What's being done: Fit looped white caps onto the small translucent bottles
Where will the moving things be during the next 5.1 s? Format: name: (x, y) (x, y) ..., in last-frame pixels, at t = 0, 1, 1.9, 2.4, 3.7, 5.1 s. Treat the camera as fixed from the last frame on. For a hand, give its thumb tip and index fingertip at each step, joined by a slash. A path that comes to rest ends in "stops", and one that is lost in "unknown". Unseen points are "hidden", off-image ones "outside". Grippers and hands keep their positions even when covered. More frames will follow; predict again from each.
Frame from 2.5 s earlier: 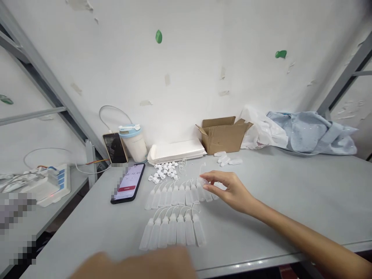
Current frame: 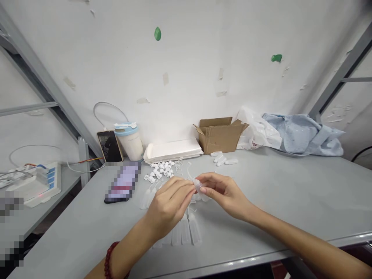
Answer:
small translucent bottle: (199, 187) (201, 195) (204, 231) (199, 230) (203, 229) (203, 229)
small translucent bottle: (221, 161) (221, 161) (221, 161) (221, 161) (222, 161) (205, 178)
left hand: (190, 193)/(199, 191) (197, 201)/(203, 185) (205, 250)/(205, 227) (205, 245)/(205, 220) (172, 155)/(179, 149) (186, 174)/(185, 172)
right hand: (201, 188)/(196, 182) (202, 188)/(196, 189) (215, 221)/(220, 223) (215, 211)/(218, 214) (228, 163)/(220, 161) (204, 182)/(198, 175)

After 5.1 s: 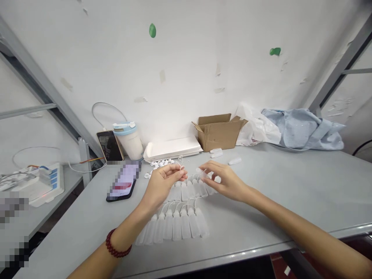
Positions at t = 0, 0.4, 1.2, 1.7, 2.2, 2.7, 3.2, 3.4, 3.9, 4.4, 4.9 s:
small translucent bottle: (203, 175) (199, 182) (200, 183) (199, 183) (200, 182) (198, 185) (199, 186) (201, 191) (215, 228) (208, 225) (210, 221)
looped nozzle cap: (183, 170) (191, 176) (192, 180) (192, 180) (192, 179) (195, 181) (199, 178) (199, 179) (201, 189) (203, 199) (205, 209)
left hand: (185, 171)/(184, 169) (190, 178)/(196, 179) (193, 180)/(191, 182) (192, 178)/(191, 182) (193, 182)/(193, 176) (194, 184)/(194, 177) (200, 197)/(203, 177) (202, 199)/(205, 183) (217, 243)/(219, 220) (211, 235)/(208, 219) (188, 179)/(190, 179)
right hand: (203, 178)/(197, 172) (201, 186)/(192, 178) (200, 187)/(194, 179) (201, 185)/(195, 179) (200, 187)/(196, 178) (197, 191)/(195, 180) (197, 187)/(199, 181) (197, 187)/(203, 184) (216, 184)/(216, 194) (216, 173)/(216, 179) (234, 159)/(225, 158)

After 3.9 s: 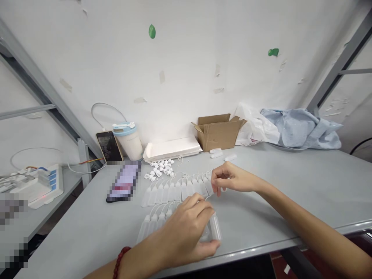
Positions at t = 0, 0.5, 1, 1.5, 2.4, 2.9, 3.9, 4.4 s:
small translucent bottle: (215, 227) (208, 225) (209, 220) stops
small translucent bottle: (231, 157) (231, 157) (228, 157) (230, 158) (203, 180) (200, 182) (200, 178) (200, 182)
looped nozzle cap: (201, 189) (203, 199) (204, 209) stops
looped nozzle cap: hidden hidden hidden (183, 170) (184, 175) (193, 178) (196, 176) (197, 179)
left hand: (217, 242)/(219, 219) (211, 234)/(208, 218) (188, 179)/(190, 179) (186, 169)/(185, 173) (183, 173)/(185, 175) (190, 182)/(196, 180) (190, 185)/(200, 180) (193, 186)/(199, 177)
right hand: (216, 184)/(216, 193) (215, 172)/(216, 179) (233, 159)/(224, 158) (237, 159)/(225, 157) (202, 183)/(195, 177) (201, 186)/(192, 178) (201, 184)/(193, 175) (200, 183)/(193, 177)

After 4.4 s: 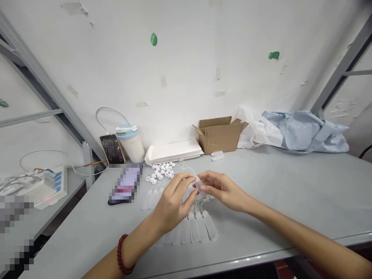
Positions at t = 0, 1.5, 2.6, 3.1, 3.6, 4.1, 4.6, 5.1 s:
small translucent bottle: (200, 186) (218, 224) (218, 226) (217, 222) stops
small translucent bottle: (218, 158) (218, 158) (218, 158) (218, 158) (221, 155) (218, 160) (213, 163) (202, 181)
looped nozzle cap: (198, 182) (214, 209) hidden (212, 211) stops
looped nozzle cap: hidden hidden hidden hidden hidden hidden (183, 165) (193, 183)
left hand: (193, 190)/(200, 181) (227, 244)/(222, 216) (217, 237)/(219, 221) (188, 175)/(188, 172) (182, 158)/(182, 161) (182, 157)/(183, 160) (183, 162)/(183, 161) (194, 178)/(191, 181)
right hand: (200, 187)/(193, 181) (221, 212)/(223, 219) (222, 220)/(224, 221) (221, 161)/(218, 161) (225, 161)/(216, 158) (226, 161)/(219, 161) (216, 166)/(210, 161) (205, 185)/(196, 179)

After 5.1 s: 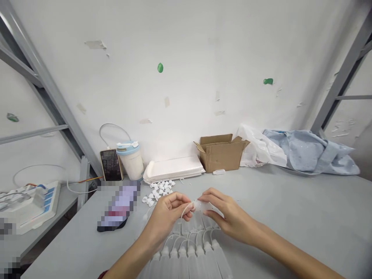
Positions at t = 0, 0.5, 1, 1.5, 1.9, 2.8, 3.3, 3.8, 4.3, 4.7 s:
small translucent bottle: (203, 206) (203, 209) (201, 211) (204, 213) (215, 237) (229, 265) (230, 261) stops
small translucent bottle: (219, 172) (219, 172) (219, 172) (219, 172) (219, 172) (219, 172) (219, 172) (219, 172) (206, 197) (199, 209)
looped nozzle cap: (194, 206) (196, 206) (196, 209) (202, 204) (210, 219) (219, 234) (223, 243) stops
looped nozzle cap: hidden hidden hidden hidden hidden hidden hidden hidden (183, 201) (191, 207)
left hand: (195, 203)/(192, 206) (196, 207)/(198, 207) (200, 211)/(194, 218) (199, 222)/(202, 205) (219, 251)/(218, 222) outside/(233, 254) (176, 183)/(180, 186) (185, 179)/(184, 180) (185, 199)/(184, 199) (192, 208)/(191, 207)
right hand: (207, 210)/(197, 203) (205, 214)/(196, 209) (202, 220)/(195, 208) (202, 210)/(196, 208) (216, 228)/(211, 229) (232, 233)/(242, 240) (223, 173)/(215, 171) (223, 177)/(219, 177) (205, 198)/(198, 191) (204, 212)/(195, 205)

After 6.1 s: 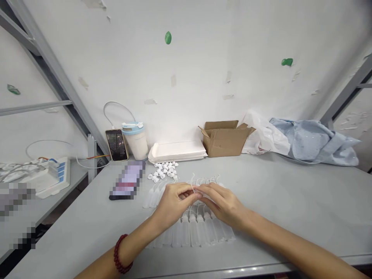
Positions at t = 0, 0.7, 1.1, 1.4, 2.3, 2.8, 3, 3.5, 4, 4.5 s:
small translucent bottle: (201, 191) (210, 184) (212, 183) (208, 185) (206, 190) (206, 191) (206, 192) (208, 192) (209, 192) (205, 190)
looped nozzle cap: (195, 191) (203, 180) (206, 179) (203, 180) (201, 182) (201, 185) (202, 186) (202, 186) (202, 187) (199, 188)
small white cap: hidden hidden (176, 178) (177, 178) (178, 175) (196, 184) (198, 185) (199, 192) (196, 193) hidden
left hand: (200, 193)/(200, 201) (172, 171)/(173, 171) (175, 176)/(177, 179) (175, 176)/(178, 179) (178, 175)/(181, 179) (192, 182)/(193, 184) (195, 185)/(197, 185) (200, 190)/(204, 196) (202, 195)/(206, 199) (198, 188)/(196, 200)
right hand: (203, 197)/(194, 188) (210, 186)/(203, 177) (209, 184)/(203, 177) (207, 184)/(200, 180) (205, 184)/(198, 180) (204, 186)/(197, 185) (205, 187)/(197, 188) (205, 187)/(200, 184) (205, 188)/(200, 185) (205, 193)/(200, 187)

